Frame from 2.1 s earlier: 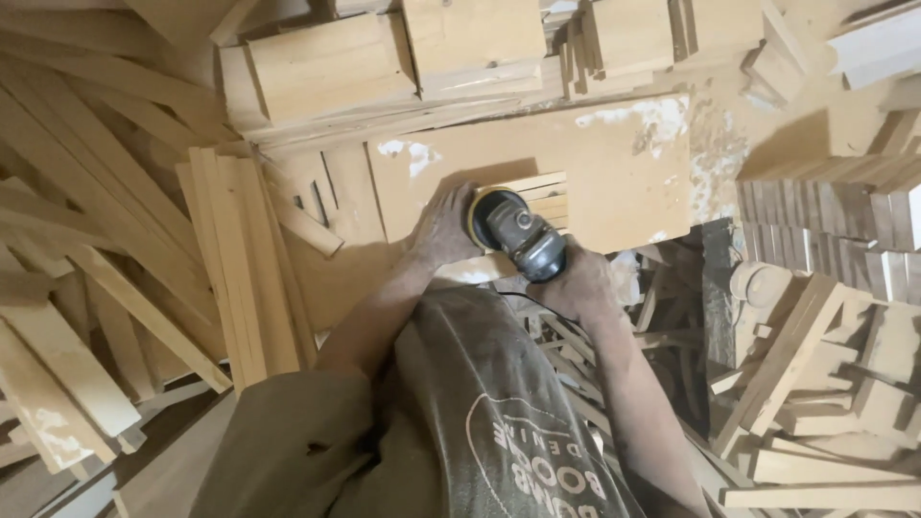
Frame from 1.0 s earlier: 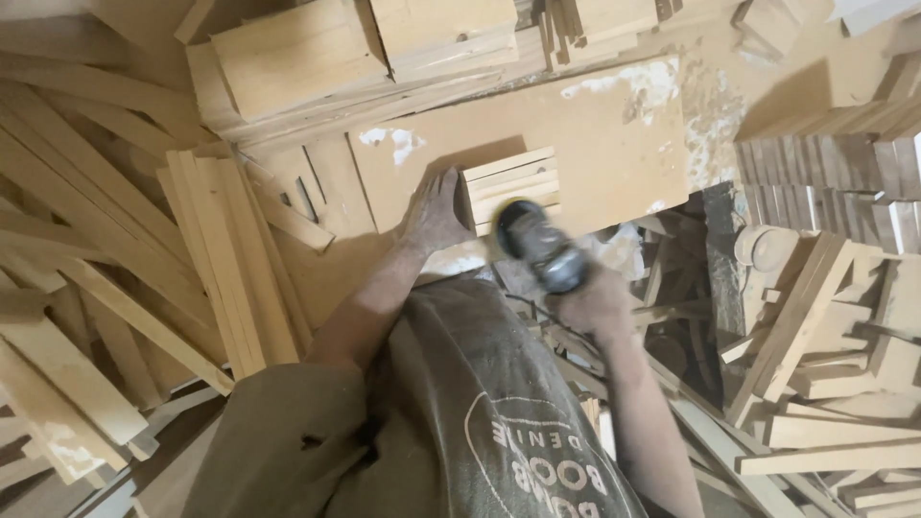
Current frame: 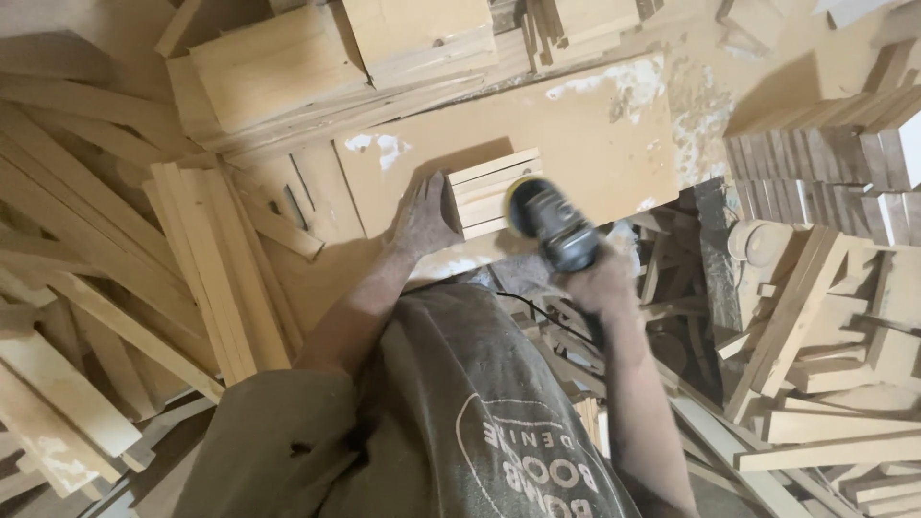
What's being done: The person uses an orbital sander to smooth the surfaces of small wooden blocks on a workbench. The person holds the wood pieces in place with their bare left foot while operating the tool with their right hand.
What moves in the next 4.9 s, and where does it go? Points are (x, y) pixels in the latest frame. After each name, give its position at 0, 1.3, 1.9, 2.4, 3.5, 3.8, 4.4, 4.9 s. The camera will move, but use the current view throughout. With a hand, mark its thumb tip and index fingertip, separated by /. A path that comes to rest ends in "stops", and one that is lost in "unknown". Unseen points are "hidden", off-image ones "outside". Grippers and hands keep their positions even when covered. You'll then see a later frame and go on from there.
handheld sander with yellow disc: (553, 224) (624, 330) (647, 392) (630, 394) (581, 232) (580, 278) (599, 269) (588, 288)
stack of small wooden blocks: (492, 191) (497, 188) (634, 134) (641, 135) (635, 121) stops
left hand: (468, 243)/(443, 175) (483, 237)/(473, 161) (657, 117)/(634, 114) (626, 177)/(636, 114) (500, 235)/(526, 186) stops
right hand: (551, 277)/(571, 252) (610, 324)/(615, 321) (639, 395)/(638, 380) (626, 395)/(629, 381) (571, 280)/(589, 270) (576, 311)/(590, 301) (581, 307)/(595, 298) (571, 323)/(589, 316)

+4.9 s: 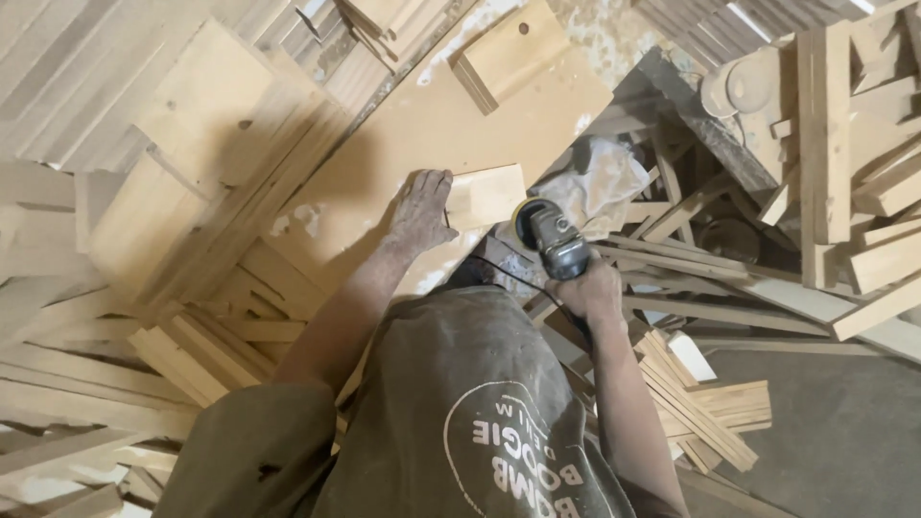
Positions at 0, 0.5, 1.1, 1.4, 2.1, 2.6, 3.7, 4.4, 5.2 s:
handheld sander with yellow disc: (554, 240) (566, 238) (590, 272) (563, 256) (541, 222) (544, 237) (548, 240) (540, 217) (514, 212)
plain pale wooden block: (482, 197) (480, 196) (475, 178) (471, 193) (478, 198) (481, 198) (484, 190) (487, 191) (474, 190)
left hand: (453, 238)/(448, 176) (453, 237)/(445, 175) (469, 207)/(480, 159) (444, 229)/(442, 167) (454, 240)/(445, 180) (454, 241)/(444, 181) (454, 225)/(452, 166) stops
right hand: (551, 284)/(572, 265) (554, 284)/(575, 270) (574, 299)/(594, 292) (554, 292)/(575, 276) (554, 261)/(570, 245) (546, 284)/(565, 260) (552, 282)/(573, 265) (546, 260)/(563, 239) (523, 261)/(546, 237)

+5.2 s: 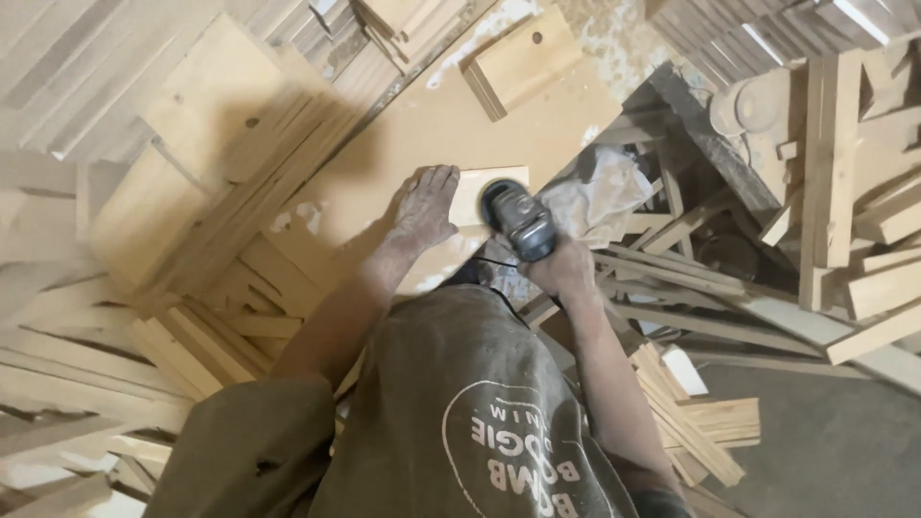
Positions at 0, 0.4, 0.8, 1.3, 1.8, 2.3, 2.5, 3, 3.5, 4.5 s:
handheld sander with yellow disc: (518, 220) (583, 241) (580, 274) (536, 239) (556, 230) (545, 234) (581, 224) (602, 268) (601, 279) (556, 201)
plain pale wooden block: (479, 194) (468, 185) (487, 187) (486, 196) (487, 197) (483, 193) (482, 191) (388, 131) stops
wooden block with dark knot: (530, 58) (530, 58) (530, 58) (530, 58) (530, 58) (530, 58) (530, 58) (530, 58) (524, 152) (486, 199)
left hand: (456, 231)/(457, 171) (451, 234)/(432, 174) (481, 241)/(495, 203) (456, 237)/(450, 176) (457, 236)/(449, 174) (453, 233)/(447, 174) (450, 230)/(439, 171) (487, 135)/(453, 80) (493, 196)/(491, 132) (460, 233)/(455, 176)
right hand: (524, 269)/(548, 247) (567, 282)/(593, 270) (561, 300)/(586, 291) (536, 281)/(557, 261) (563, 265)/(577, 247) (557, 281)/(568, 263) (573, 269)/(589, 260) (585, 277)/(597, 275) (581, 295)/(596, 289) (552, 249)/(570, 229)

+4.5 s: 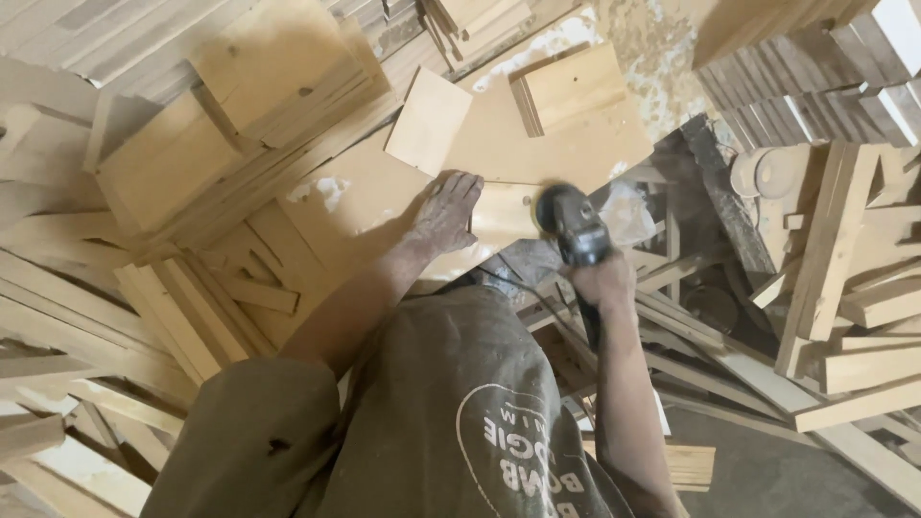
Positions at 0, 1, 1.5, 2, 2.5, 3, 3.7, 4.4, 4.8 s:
handheld sander with yellow disc: (574, 227) (547, 266) (599, 306) (581, 293) (549, 212) (535, 236) (603, 305) (571, 271) (544, 237)
wooden block with dark knot: (507, 211) (510, 213) (499, 204) (515, 211) (500, 211) (502, 203) (516, 173) (519, 200) (508, 199)
left hand: (472, 239)/(479, 182) (472, 240)/(476, 181) (493, 268)/(475, 214) (477, 231)/(500, 177) (470, 238)/(480, 179) (468, 238)/(480, 179) (481, 181)/(473, 170) (485, 237)/(485, 171) (478, 233)/(483, 173)
right hand: (562, 273)/(581, 257) (553, 308)/(568, 289) (574, 321)/(597, 318) (562, 323)/(585, 316) (546, 261)/(564, 239) (544, 285)/(557, 264) (580, 316)/(595, 317) (557, 311)/(582, 299) (549, 282)/(566, 263)

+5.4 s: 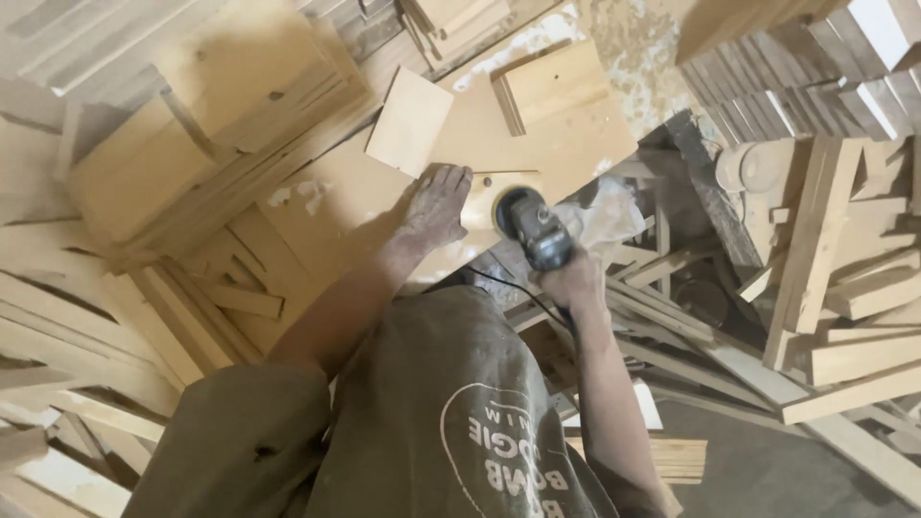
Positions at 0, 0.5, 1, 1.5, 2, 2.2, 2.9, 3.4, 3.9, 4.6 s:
handheld sander with yellow disc: (534, 229) (551, 232) (595, 268) (583, 302) (537, 259) (524, 219) (522, 241) (533, 260) (613, 282) (622, 330)
plain pale wooden block: (409, 122) (409, 122) (409, 122) (409, 122) (409, 122) (409, 122) (409, 122) (409, 122) (401, 106) (523, 184)
wooden block with dark knot: (494, 197) (498, 196) (496, 196) (520, 216) (490, 205) (480, 205) (486, 202) (490, 202) (422, 134) (541, 176)
left hand: (463, 231)/(469, 172) (463, 233)/(468, 172) (466, 239)/(457, 175) (495, 224)/(518, 199) (458, 242)/(464, 182) (458, 242)/(462, 181) (457, 242)/(462, 181) (457, 243)/(460, 182) (435, 192)/(395, 142) (503, 209)/(507, 151)
right hand: (539, 271)/(556, 249) (549, 280)/(565, 262) (571, 299)/(592, 293) (562, 321)/(578, 319) (534, 303)/(556, 286) (529, 268)/(546, 248) (534, 282)/(548, 258) (539, 307)/(552, 288) (586, 301)/(596, 297) (600, 345)/(605, 339)

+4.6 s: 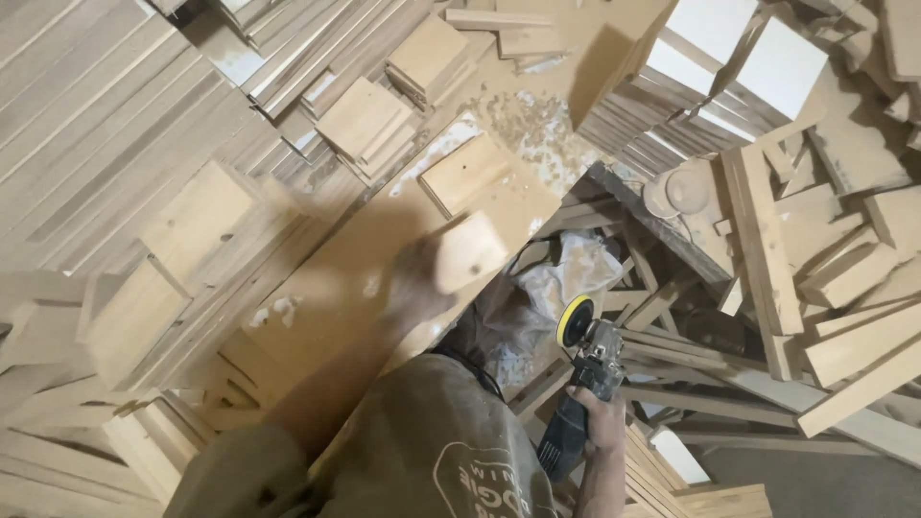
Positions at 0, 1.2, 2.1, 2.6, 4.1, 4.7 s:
handheld sander with yellow disc: (590, 370) (578, 354) (516, 319) (494, 275) (556, 331) (524, 330)
wooden block with dark knot: (471, 249) (361, 112) hidden hidden hidden hidden
light wooden block with small knot: (466, 171) (465, 170) (460, 282) (456, 283) (412, 266) (452, 281)
left hand: (449, 284)/(437, 236) (443, 193)/(416, 156) (426, 313)/(426, 259) (422, 309)/(427, 261) (417, 319)/(385, 272) (417, 302)/(429, 250)
right hand: (572, 389)/(578, 383) (565, 376)/(567, 370) (518, 360)/(541, 342) (500, 321)/(515, 300) (538, 360)/(562, 351) (518, 367)/(544, 351)

